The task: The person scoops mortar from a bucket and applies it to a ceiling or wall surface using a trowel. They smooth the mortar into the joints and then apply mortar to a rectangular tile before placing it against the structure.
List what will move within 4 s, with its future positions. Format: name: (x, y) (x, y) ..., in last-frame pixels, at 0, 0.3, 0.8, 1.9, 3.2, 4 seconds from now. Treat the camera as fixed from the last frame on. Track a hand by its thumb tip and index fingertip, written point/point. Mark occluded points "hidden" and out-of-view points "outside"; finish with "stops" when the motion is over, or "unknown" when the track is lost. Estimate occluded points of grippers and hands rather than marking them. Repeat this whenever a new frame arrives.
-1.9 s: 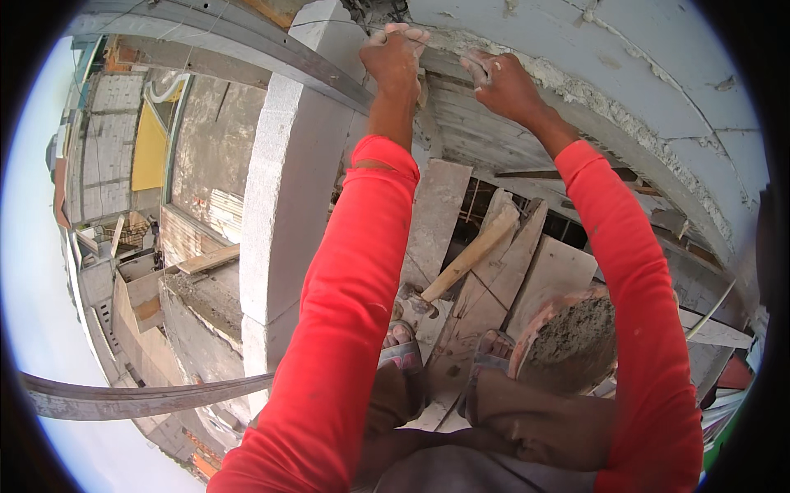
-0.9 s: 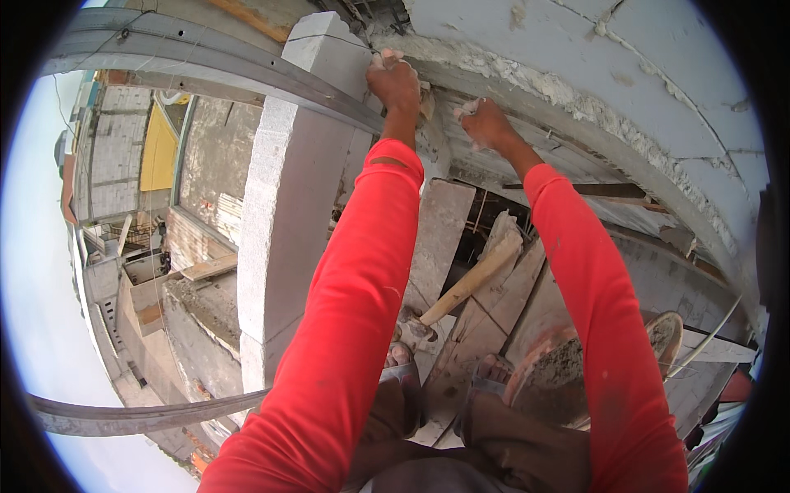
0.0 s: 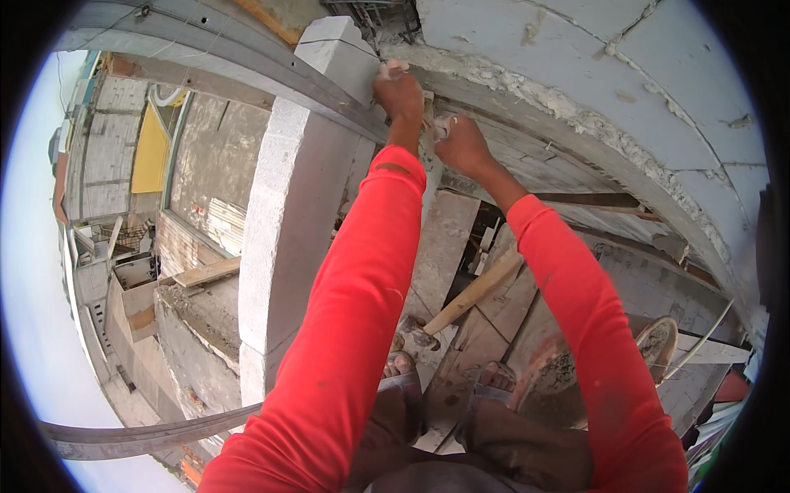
thin dark tie wire: (377, 58) (382, 62) (391, 72) (387, 70) (388, 39) (392, 37)
left hand: (393, 63)/(403, 70) (399, 65)/(411, 73) (422, 88)/(426, 96) (414, 96)/(407, 96) (253, 111)/(262, 107) (346, 61)/(308, 52)
right hand: (433, 143)/(438, 136) (443, 133)/(452, 119) (446, 129)/(458, 118) (472, 138)/(473, 137) (440, 65)/(435, 46) (436, 55)/(438, 46)

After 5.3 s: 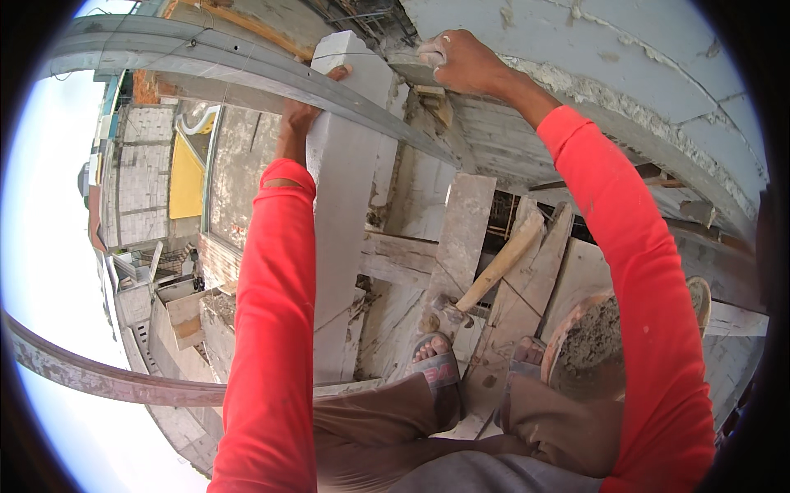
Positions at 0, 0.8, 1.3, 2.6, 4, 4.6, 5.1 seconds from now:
thin dark tie wire: (393, 54) (385, 79) (383, 80) (351, 101) (317, 107) (317, 103) (329, 76)
left hand: (350, 80)/(336, 64) (342, 58)/(325, 60) (337, 65)/(323, 57) (339, 66)/(328, 61) (309, 110)/(304, 107) (309, 96)/(307, 104) (322, 65)/(327, 65)
right hand: (442, 67)/(427, 52) (425, 96)/(412, 94) (417, 95)/(411, 95) (341, 146)/(340, 151) (334, 116)/(360, 89) (324, 112)/(350, 92) (325, 113)/(344, 89)

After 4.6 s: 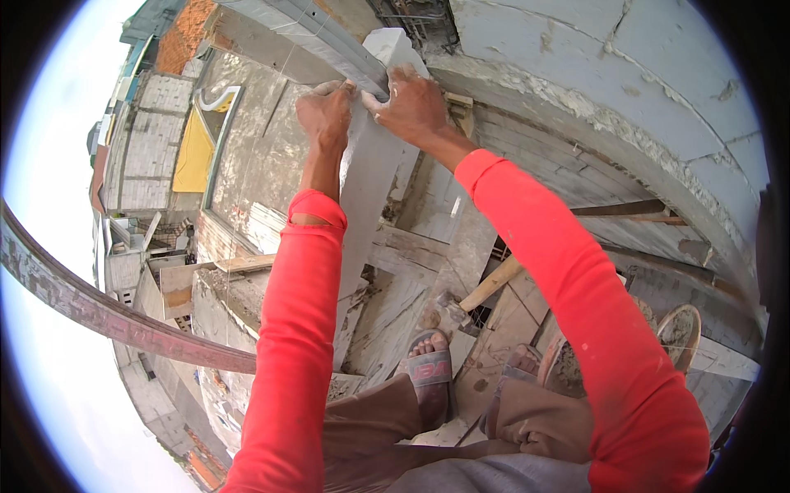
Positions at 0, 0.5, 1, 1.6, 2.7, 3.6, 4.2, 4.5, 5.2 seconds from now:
thin dark tie wire: (359, 89) (375, 66) (375, 59) (380, 65) (385, 73) stops
left hand: (352, 81)/(347, 88) (369, 55)/(373, 56) (365, 81)/(369, 72) (347, 78)/(358, 78) (339, 60)/(339, 59) (353, 52)/(348, 59) (346, 50)/(347, 53) stops
right hand: (366, 98)/(392, 84) (367, 99)/(387, 80) (366, 95)/(388, 64) (390, 104)/(402, 89) (401, 80)/(411, 88) (400, 86)/(409, 95) (397, 91)/(406, 91) (398, 94)/(406, 90) (394, 92)/(396, 103)

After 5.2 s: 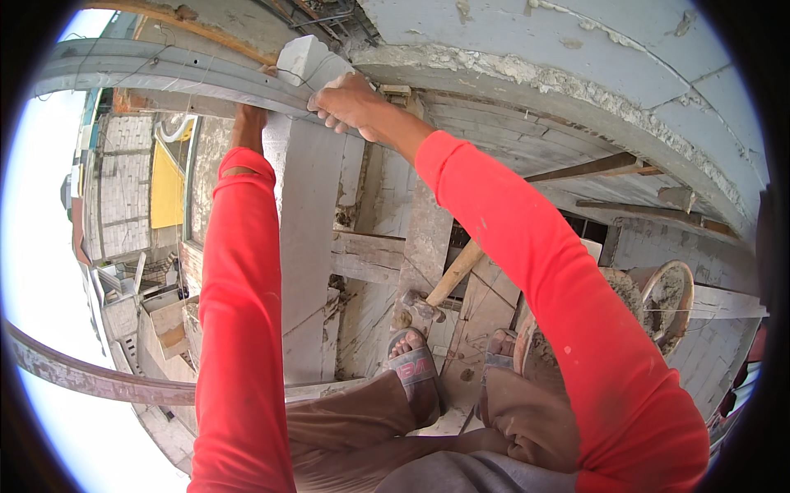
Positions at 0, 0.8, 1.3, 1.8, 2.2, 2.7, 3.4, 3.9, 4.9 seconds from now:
thin dark tie wire: (306, 84) (306, 87) (312, 92) (321, 102) (330, 90) (339, 58) (348, 52) (356, 36) (371, 21)
left hand: (273, 69)/(274, 65) (276, 103)/(279, 105) (288, 123)/(295, 118) (320, 126)/(322, 138) (364, 133)/(381, 140) (264, 86)/(262, 85) (303, 71)/(302, 59) (345, 87)/(350, 87) (343, 26)/(346, 25)
right hand: (313, 103)/(319, 113) (317, 107)/(327, 116) (319, 107)/(324, 113) (322, 104)/(326, 110) (340, 92)/(342, 97) (369, 57)/(387, 63) (377, 54)/(370, 56) (387, 24)/(398, 23) (414, 27)/(419, 35)

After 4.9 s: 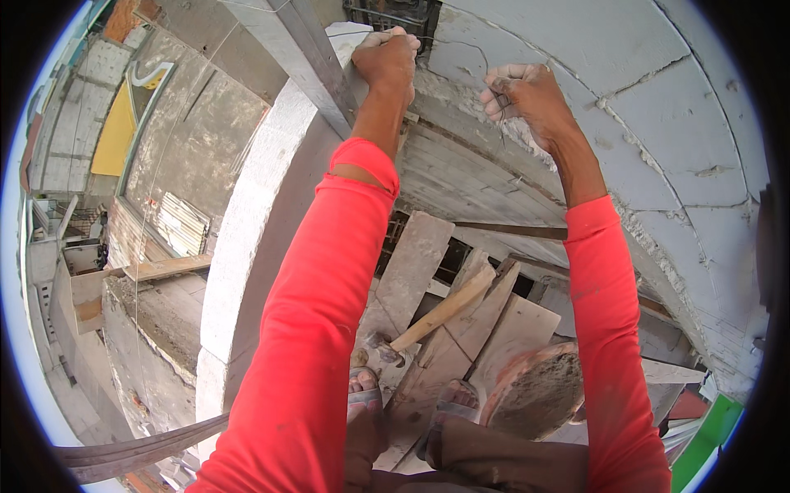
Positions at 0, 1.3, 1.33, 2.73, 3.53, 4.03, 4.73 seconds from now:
thin dark tie wire: (438, 42) (398, 12) (398, 13) (427, 21) (417, 33) (434, 38) (439, 36)
left hand: (402, 32)/(403, 33) (377, 5)/outside (376, 4)/outside outside outside (390, 17)/(393, 21) (388, 9)/(388, 12)
right hand: (486, 73)/(482, 80) (425, 32)/(412, 22) (423, 28)/(415, 21) (427, 49)/(430, 27) (410, 58)/(429, 62) (442, 62)/(442, 81) (441, 72)/(449, 74)

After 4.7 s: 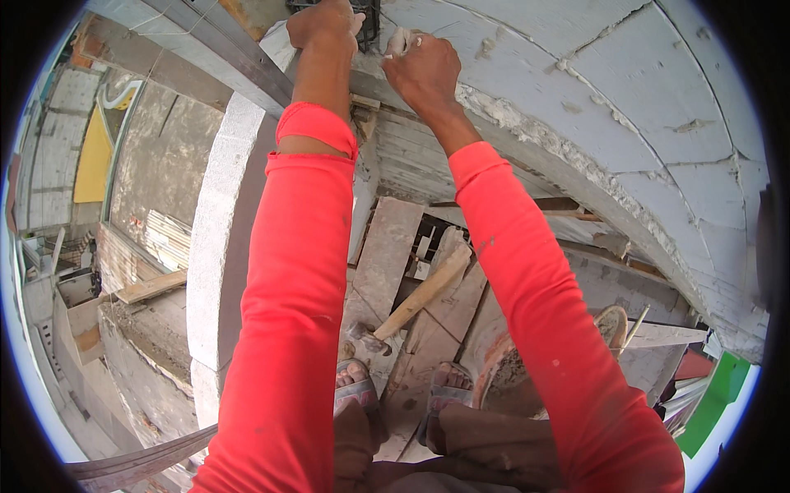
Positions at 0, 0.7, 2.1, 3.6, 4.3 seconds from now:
thin dark tie wire: (386, 18) (390, 33) (384, 33) (396, 30) (378, 40)
left hand: outside/(334, 3) outside/(329, 2) (358, 0)/outside (334, 1)/(316, 2) (349, 22)/(343, 7)
right hand: (390, 55)/(400, 55) (402, 69)/(412, 80) (399, 78)/(410, 88) (416, 70)/(427, 77) (380, 75)/(387, 87)

